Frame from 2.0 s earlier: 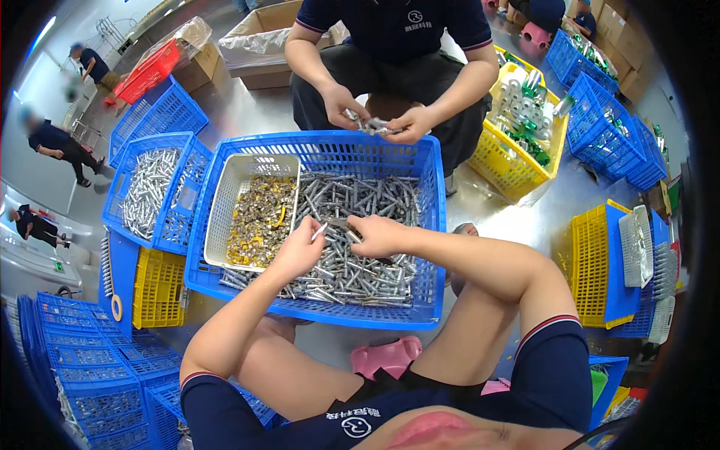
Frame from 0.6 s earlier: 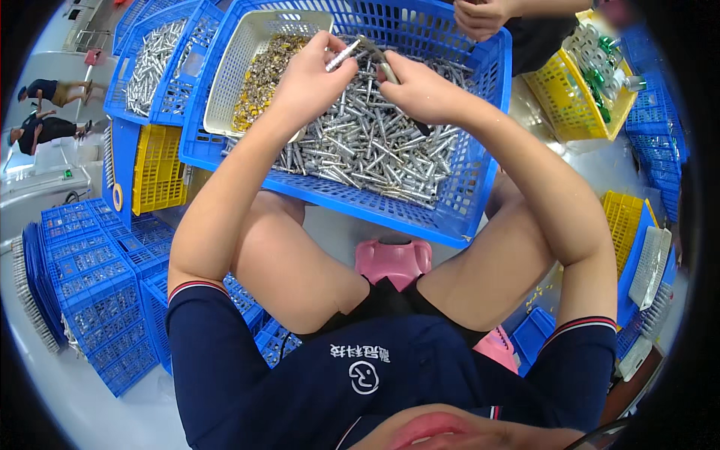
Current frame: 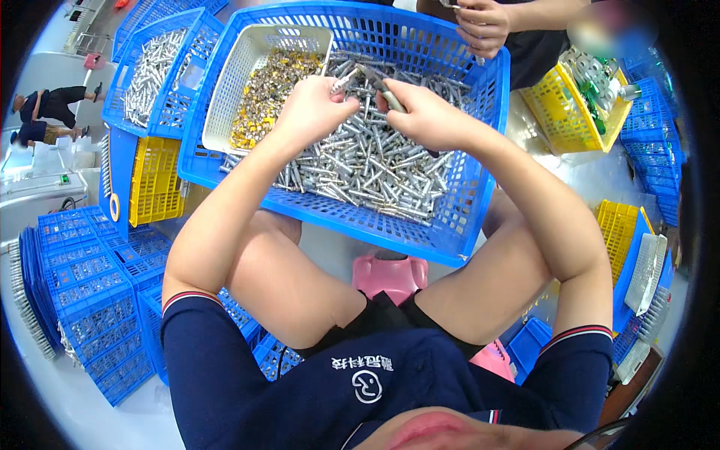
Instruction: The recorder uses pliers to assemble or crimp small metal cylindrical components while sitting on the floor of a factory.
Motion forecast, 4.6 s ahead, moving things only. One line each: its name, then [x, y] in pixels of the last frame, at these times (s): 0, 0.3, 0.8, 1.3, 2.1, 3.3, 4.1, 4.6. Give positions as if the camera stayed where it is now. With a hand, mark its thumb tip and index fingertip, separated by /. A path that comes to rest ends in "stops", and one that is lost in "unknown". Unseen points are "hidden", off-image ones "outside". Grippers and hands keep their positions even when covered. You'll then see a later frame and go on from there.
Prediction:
grey-handled cutting pliers: [386, 93] [385, 95] [392, 138] [398, 152] [405, 118] [446, 140] [408, 154] [394, 160]
small silver metal cylinder: [344, 82] [342, 81] [341, 115] [327, 139] [346, 126] [345, 150] [321, 164] [330, 174]
left hand: [353, 102]/[325, 109] [346, 105]/[324, 108] [354, 149]/[320, 144] [357, 184]/[312, 175] [373, 177]/[332, 171] [362, 189]/[322, 175] [332, 188]/[306, 183] [338, 198]/[314, 189]
right hand: [388, 115]/[386, 110] [385, 122]/[383, 116] [386, 175]/[386, 159] [395, 206]/[390, 182] [420, 143]/[414, 127] [477, 170]/[466, 143] [438, 167]/[434, 142] [427, 166]/[422, 141]

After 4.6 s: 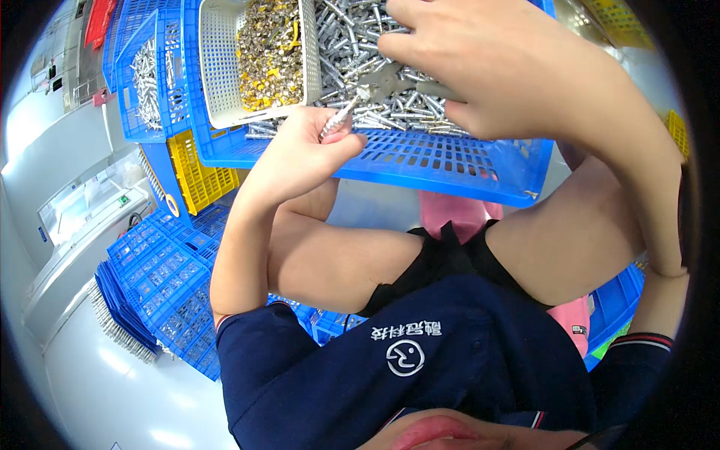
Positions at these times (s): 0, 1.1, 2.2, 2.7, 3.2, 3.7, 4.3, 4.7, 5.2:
grey-handled cutting pliers: [405, 83] [415, 105] [442, 20] [390, 35] [376, 24] outside outside [371, 24] [380, 14]
small silver metal cylinder: [339, 118] [360, 121] [272, 41] [193, 63] hidden hidden hidden hidden hidden
small silver metal cylinder: hidden hidden hidden hidden hidden outside [284, 3] [317, 20] [278, 27]
left hand: [359, 143]/[322, 144] [369, 124]/[343, 128] [302, 40]/[290, 53] [198, 71]/[201, 56] [100, 260]/[100, 244] [323, 29]/[312, 12] [284, 28]/[275, 15] [308, 50]/[298, 38] [303, 40]/[285, 9]
right hand: [458, 82]/[439, 46] [475, 101]/[482, 91] [481, 42]/[459, 22] [424, 49]/[406, 26] [424, 37]/[403, 15] [416, 27]/outside [360, 34]/outside [386, 54]/[374, 13] [377, 33]/outside

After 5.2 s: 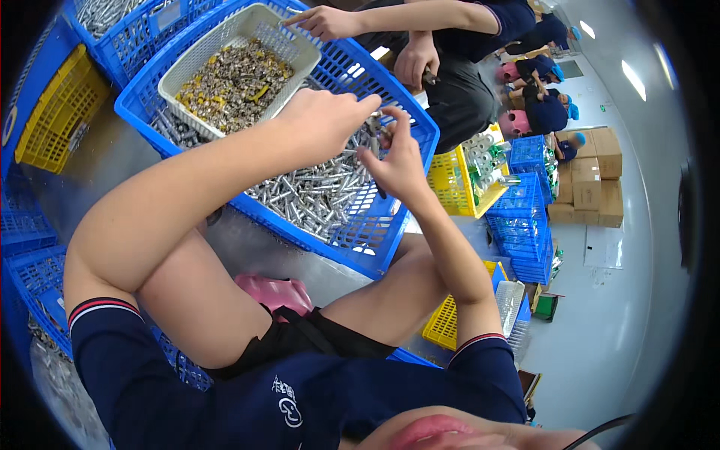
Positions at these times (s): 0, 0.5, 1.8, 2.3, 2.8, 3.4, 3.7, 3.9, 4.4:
grey-handled cutting pliers: [376, 144] [337, 110] [295, 90] [320, 98] [301, 106] [301, 100] [306, 103] [308, 106] [333, 105]
small silver metal cylinder: [338, 101] [324, 83] [248, 86] [270, 40] [282, 55] [269, 67] [262, 62] [272, 65] [235, 79]
left hand: [348, 123]/[361, 104] [308, 91]/[310, 76] [249, 92]/[240, 83] [272, 47]/[267, 39] [273, 57]/[278, 51] [263, 70]/[268, 63] [258, 67]/[261, 59] [263, 67]/[264, 59] [237, 76]/[238, 67]
right hand: [363, 150]/[386, 112] [329, 125]/[346, 89] [295, 111]/[308, 77] [308, 87]/[308, 91] [293, 112]/[283, 100] [292, 112]/[290, 97] [289, 96]/[292, 93] [294, 95]/[300, 93] [321, 82]/[318, 76]

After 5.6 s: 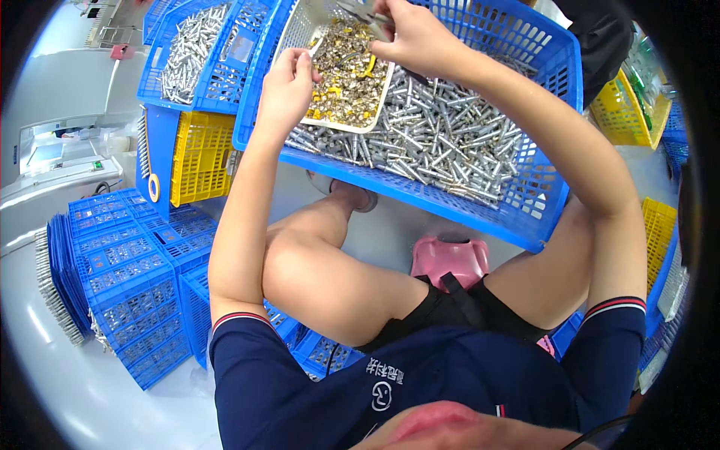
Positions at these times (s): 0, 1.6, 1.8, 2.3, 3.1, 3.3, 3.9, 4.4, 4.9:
grey-handled cutting pliers: [378, 25] [496, 71] [509, 78] [457, 94] hidden hidden hidden hidden [542, 102]
left hand: [308, 54]/[310, 56] [426, 100]/[405, 116] [431, 100]/[418, 92] [463, 121]/[460, 79] [406, 105]/[405, 85] [393, 76]/[380, 70] [429, 147]/[435, 133] [457, 155]/[460, 139] [447, 159]/[441, 152]
right hand: [379, 33]/[381, 21] [498, 86]/[502, 64] [502, 97]/[503, 74] [466, 115]/[458, 90] [433, 116]/[433, 102] [448, 99]/[452, 94] [446, 72]/[449, 73] [494, 116]/[498, 108] [543, 122]/[547, 114]

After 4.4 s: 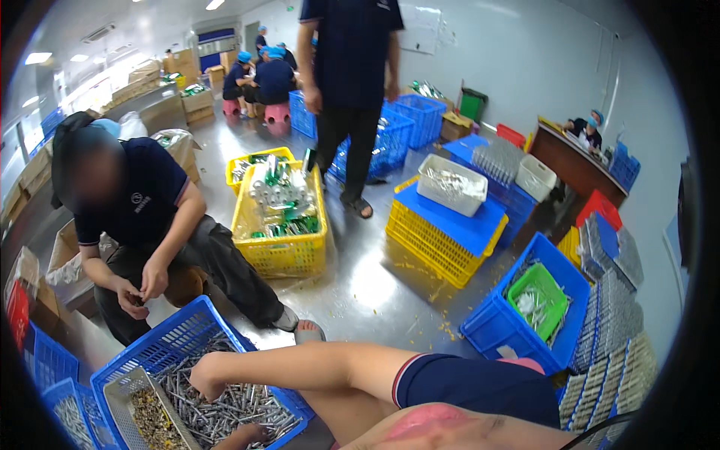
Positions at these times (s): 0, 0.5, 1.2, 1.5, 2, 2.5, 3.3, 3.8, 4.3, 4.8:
grey-handled cutting pliers: hidden [211, 371] [216, 397] [219, 408] [225, 429] [217, 428] [192, 438] hidden hidden hidden
black smartphone: [522, 394] [522, 394] [522, 394] [522, 394] [522, 394] [529, 385] outside [258, 442] [218, 362] [226, 377]
left hand: [267, 414]/[258, 404] [269, 420]/[265, 419] [233, 396]/[232, 386] [196, 421]/[209, 394] [212, 409]/[224, 403] [200, 405]/[212, 400] [152, 417]/[165, 413] [142, 393]/[159, 397] [181, 389]/[184, 391] [226, 403]/[212, 394]
right hand: [214, 398]/[216, 390] [218, 381]/[224, 368] [187, 384]/[188, 375] [194, 413]/[189, 398] [524, 363]/[548, 341] [525, 384]/[543, 357] outside [276, 446]/[252, 445] [198, 355]/[201, 362] [198, 372]/[204, 352]

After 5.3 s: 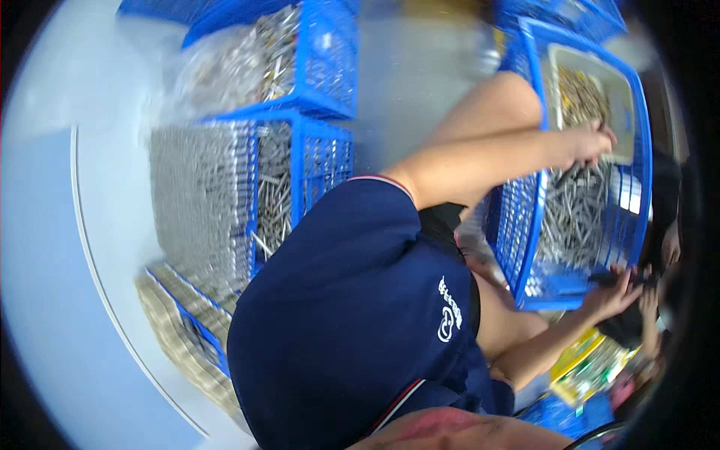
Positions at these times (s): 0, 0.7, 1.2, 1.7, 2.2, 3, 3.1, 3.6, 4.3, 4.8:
grey-handled cutting pliers: [574, 166] hidden hidden [517, 209] [588, 224] [659, 294] [657, 307] [642, 291] [612, 266] [598, 240]
small silver metal cylinder: hidden hidden hidden hidden hidden hidden hidden [605, 241] [618, 238] [604, 219]
black smartphone: [619, 279] [290, 118] [290, 111] [280, 111] [280, 111] hidden hidden hidden hidden hidden
left hand: [610, 148]/[610, 149] [593, 214]/[591, 209] [586, 200]/[592, 196] [563, 168]/[552, 184] [595, 241]/[626, 214] [562, 243]/[567, 248] [563, 249]/[566, 255] [600, 249]/[596, 246] [619, 239]/[609, 243] [603, 227]/[598, 228]
right hand: [627, 272]/[640, 268] [278, 125]/[286, 76] [273, 126]/[284, 77] [430, 235]/[450, 229] [550, 235]/[607, 224] [645, 292]/[648, 287] [648, 300]/[651, 297] [634, 314]/[645, 314] [603, 283]/[628, 272] [586, 258]/[606, 250]

